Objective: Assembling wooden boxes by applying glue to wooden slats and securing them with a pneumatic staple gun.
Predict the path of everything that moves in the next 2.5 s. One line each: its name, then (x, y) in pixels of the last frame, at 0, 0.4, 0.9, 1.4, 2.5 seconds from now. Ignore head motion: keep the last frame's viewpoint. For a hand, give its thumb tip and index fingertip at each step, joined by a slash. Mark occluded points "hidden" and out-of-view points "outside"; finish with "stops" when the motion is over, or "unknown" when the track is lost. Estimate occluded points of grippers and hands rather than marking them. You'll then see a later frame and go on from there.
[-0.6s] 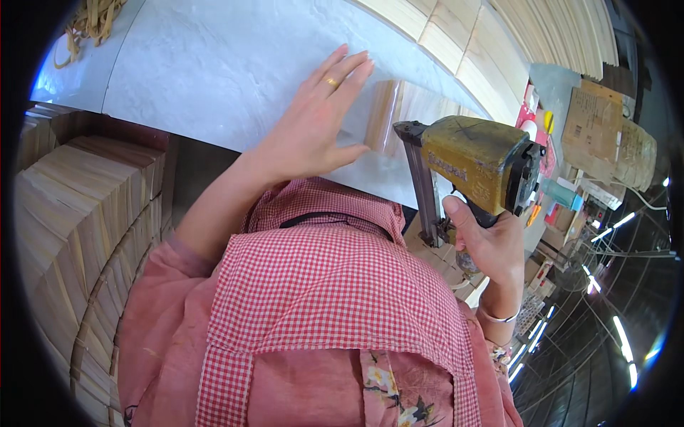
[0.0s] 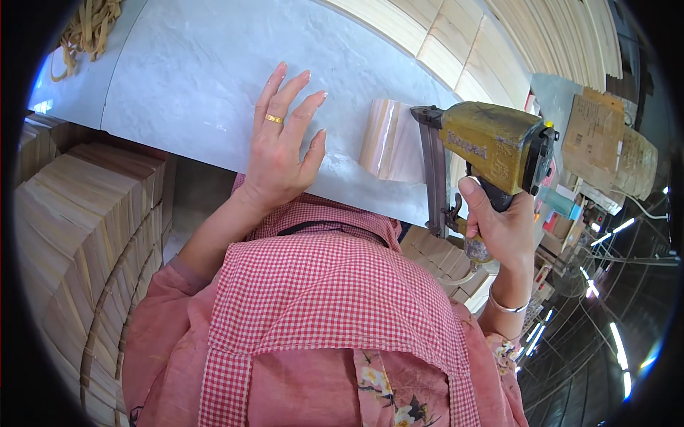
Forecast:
yellow pneumatic staple gun: (489, 146) (488, 144) (523, 181) (520, 173) (529, 171)
left hand: (315, 133)/(325, 99) (322, 137)/(326, 106) (424, 170)/(448, 136) (434, 172)/(456, 141) (433, 173)/(454, 144)
right hand: (462, 182)/(473, 168) (463, 185)/(472, 173) (505, 202)/(507, 200) (501, 196)/(503, 191) (510, 195)/(518, 183)

